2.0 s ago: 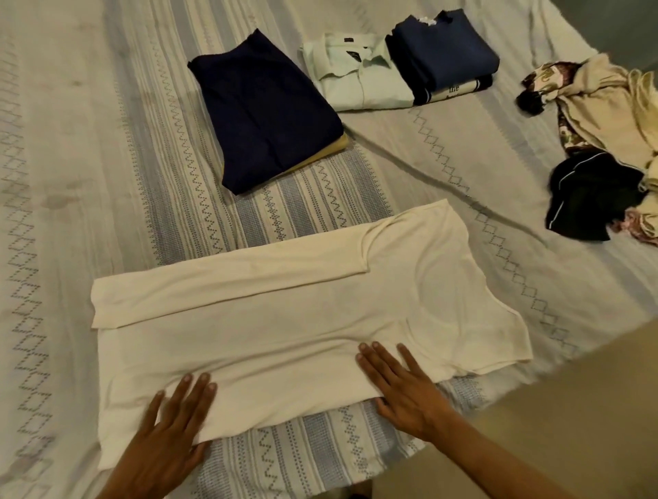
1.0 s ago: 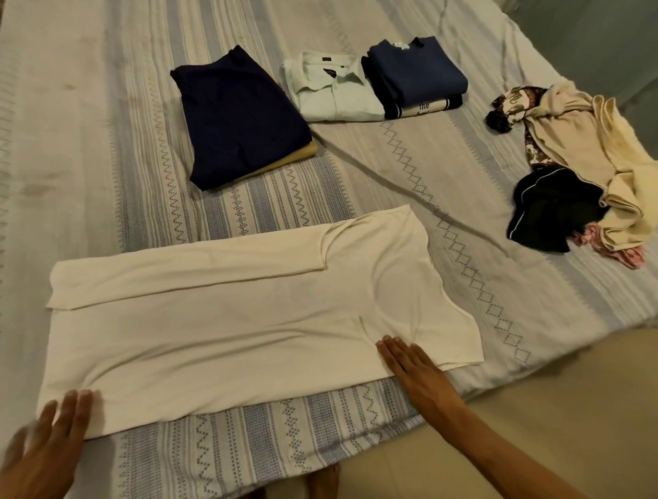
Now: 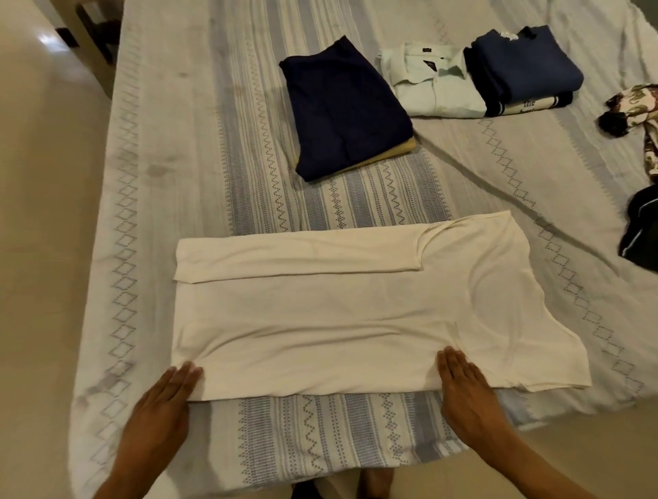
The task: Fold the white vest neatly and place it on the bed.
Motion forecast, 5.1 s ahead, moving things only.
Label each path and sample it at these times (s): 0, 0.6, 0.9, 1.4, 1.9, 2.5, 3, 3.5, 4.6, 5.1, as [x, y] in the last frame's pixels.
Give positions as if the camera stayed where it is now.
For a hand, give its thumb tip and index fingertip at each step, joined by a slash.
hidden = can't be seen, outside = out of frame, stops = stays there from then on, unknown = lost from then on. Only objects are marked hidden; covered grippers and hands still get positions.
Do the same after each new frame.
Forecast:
white vest with mountain print: [365, 314] [353, 307] [322, 310] [320, 296] [354, 287] [422, 306] [420, 299] [417, 299] [430, 306] [426, 305]
left hand: [180, 407]/[197, 378] [199, 373]/[182, 377] [196, 369]/[188, 379] [198, 367]/[190, 378] [196, 371]/[190, 369] [345, 373]/[336, 359] [373, 367]/[359, 363] [389, 374]/[375, 363] [412, 354]/[396, 334] [392, 352]/[377, 331]
right hand: [455, 393]/[448, 363] [328, 276]/[324, 265] [240, 246]/[225, 226] [204, 249]/[202, 241] [231, 219]/[220, 221] [329, 213]/[327, 214] [352, 235]/[348, 230] [372, 233]/[370, 242] [389, 247]/[388, 250] [389, 246]/[386, 249]

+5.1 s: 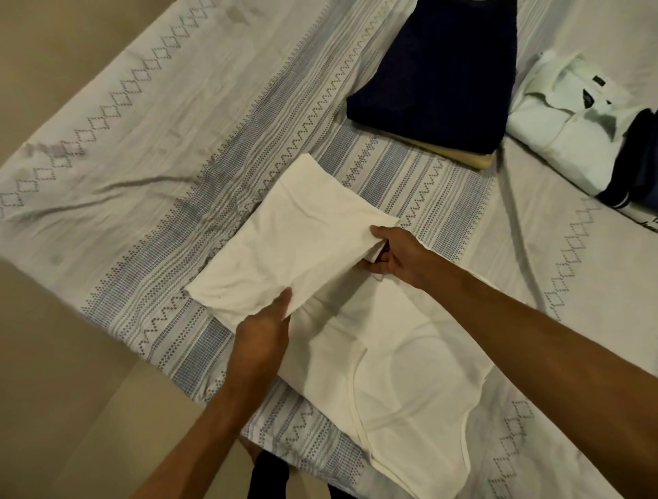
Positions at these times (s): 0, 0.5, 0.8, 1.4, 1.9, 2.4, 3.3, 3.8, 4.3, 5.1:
white vest with mountain print: [350, 309] [350, 314] [348, 316] [342, 316] [359, 314] stops
left hand: [279, 319]/[281, 289] [278, 317]/[280, 284] [278, 314]/[285, 291] [294, 341]/[300, 331] [324, 367]/[332, 349] [360, 376]/[353, 353] [235, 286]/[221, 275] [214, 312]/[224, 280] [193, 307]/[245, 304] [210, 310]/[226, 300]
right hand: [368, 232]/[367, 235] [361, 236]/[359, 240] [365, 242]/[362, 242] [375, 250]/[377, 252] [394, 255]/[397, 260] [397, 250]/[400, 252] [287, 352]/[314, 305] [313, 391]/[312, 343] outside/[430, 447] outside/[445, 490]

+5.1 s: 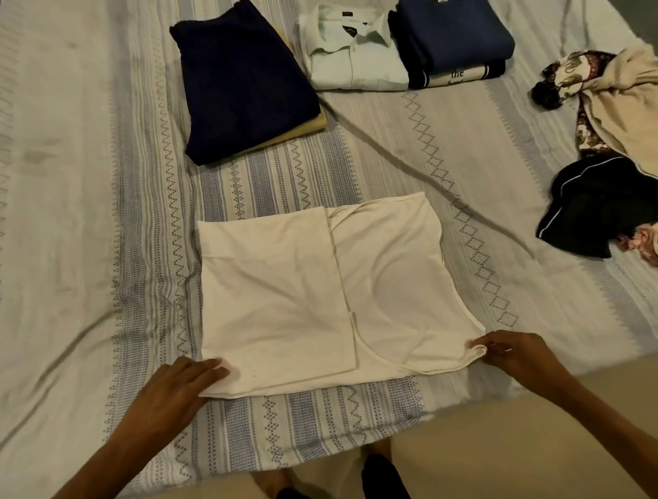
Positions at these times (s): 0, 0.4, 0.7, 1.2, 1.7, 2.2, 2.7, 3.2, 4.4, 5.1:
white vest with mountain print: [331, 296] [331, 296] [333, 290] [326, 269] [325, 270] [332, 273] [328, 272] [330, 272] [332, 289] [363, 272]
left hand: [213, 392]/[221, 375] [205, 385]/[221, 364] [204, 361]/[215, 345] [213, 291]/[217, 288] [205, 297]/[211, 294] [205, 317]/[211, 313] [217, 250]/[197, 232] [228, 238]/[217, 232] [225, 295]/[205, 306] [308, 258]/[297, 263]
right hand: [481, 365]/[475, 351] [488, 351]/[480, 344] [496, 323]/[485, 314] [448, 265]/[452, 268] [448, 282]/[452, 288] [461, 301]/[459, 305] [432, 224]/[438, 202] [425, 210]/[427, 201] [327, 290]/[329, 252] [332, 258]/[311, 264]

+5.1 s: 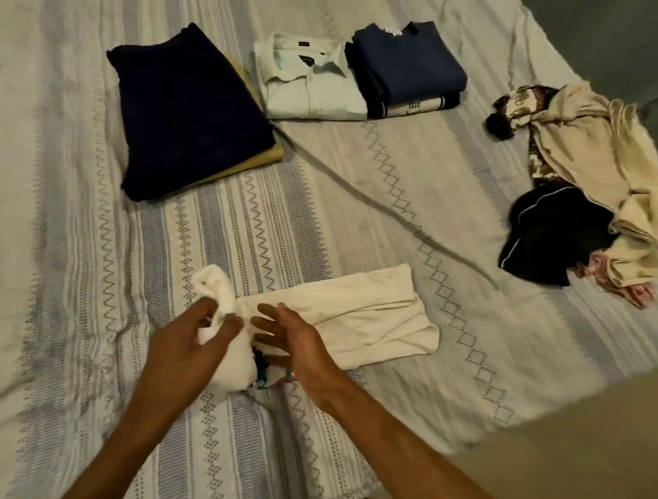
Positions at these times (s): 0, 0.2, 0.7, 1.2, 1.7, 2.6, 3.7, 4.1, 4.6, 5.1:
white vest with mountain print: [319, 321] [348, 300] [347, 308] [329, 318] [330, 320] [402, 302] [382, 354] [372, 380] [371, 302] [377, 254]
left hand: [250, 314]/[236, 322] [342, 296]/[332, 300] [306, 308]/[291, 292] [257, 314]/[251, 322] [266, 324]/[250, 325] [385, 295]/[365, 281] unknown
right hand: [283, 308]/[261, 313] [348, 288]/[312, 301] [348, 291]/[320, 299] [294, 314]/[281, 324] [304, 322]/[308, 320] [414, 284]/[397, 295] unknown

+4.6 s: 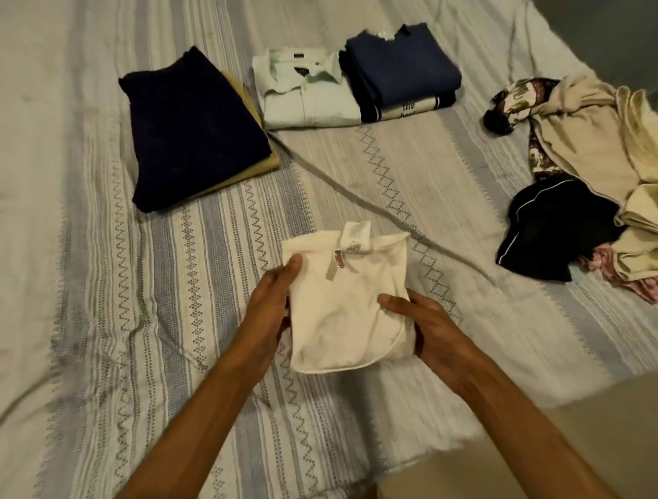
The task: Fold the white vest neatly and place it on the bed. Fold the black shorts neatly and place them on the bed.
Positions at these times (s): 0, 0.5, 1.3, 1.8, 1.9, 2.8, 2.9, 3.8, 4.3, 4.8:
white vest with mountain print: [347, 300] [360, 253] [341, 146] [379, 139] [379, 139] [379, 139] [379, 139] [379, 139] hidden hidden
black shorts with white piping: [553, 226] [553, 226] [553, 226] [553, 226] [543, 239] [564, 212] [607, 196] hidden hidden hidden
left hand: [307, 270]/[311, 277] [334, 269]/[324, 267] [323, 180]/[302, 186] [459, 209]/[448, 213] [504, 215]/[486, 218] [578, 182]/[549, 198] [597, 155]/[557, 171] unknown
right hand: [381, 305]/[375, 296] [382, 285]/[384, 268] [375, 190]/[379, 184] [502, 203]/[496, 188] [544, 207]/[543, 188] outside outside unknown

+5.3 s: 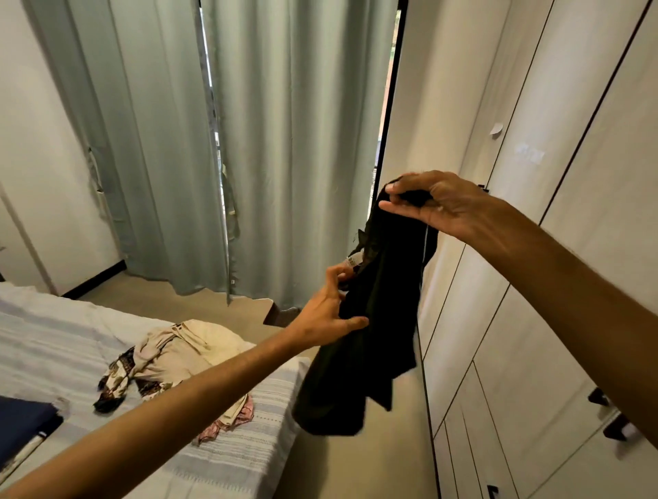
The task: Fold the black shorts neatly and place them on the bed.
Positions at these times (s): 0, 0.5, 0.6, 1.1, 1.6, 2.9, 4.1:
black shorts with white piping: [375, 314] [403, 339] [425, 353] [437, 383] [399, 372] [360, 345] [351, 350]
left hand: [368, 320]/[356, 273] [426, 315]/[426, 285] [417, 338]/[427, 319] [381, 343]/[381, 328] [333, 385]/[368, 370] [324, 287]/[318, 297] [310, 295]/[299, 290]
right hand: [390, 194]/[396, 188] [433, 218]/[433, 228] [445, 217]/[443, 227] [475, 270]/[474, 260] [447, 308]/[455, 312] [435, 293]/[415, 295] [439, 289]/[447, 292]

